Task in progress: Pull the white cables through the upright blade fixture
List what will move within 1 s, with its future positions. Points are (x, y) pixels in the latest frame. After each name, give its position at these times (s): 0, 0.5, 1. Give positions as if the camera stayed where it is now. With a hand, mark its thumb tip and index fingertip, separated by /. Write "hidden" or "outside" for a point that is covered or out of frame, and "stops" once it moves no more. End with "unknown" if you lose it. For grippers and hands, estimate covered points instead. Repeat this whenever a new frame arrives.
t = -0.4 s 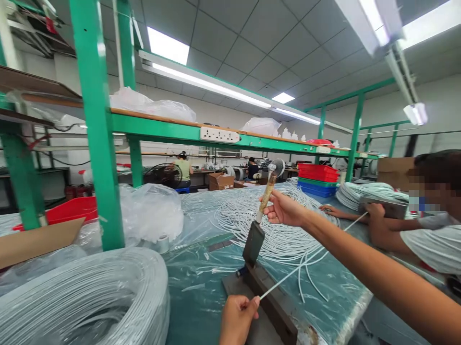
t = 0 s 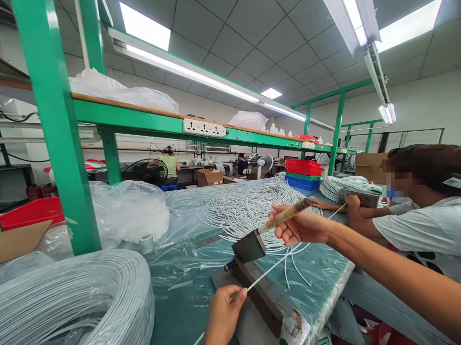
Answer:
cutter blade with wooden handle: (264, 230) (271, 244) (282, 265)
white cable strand: (290, 253) (283, 263) (296, 253)
right hand: (273, 206)/(273, 220) (286, 233)/(281, 236) (301, 270)/(288, 263)

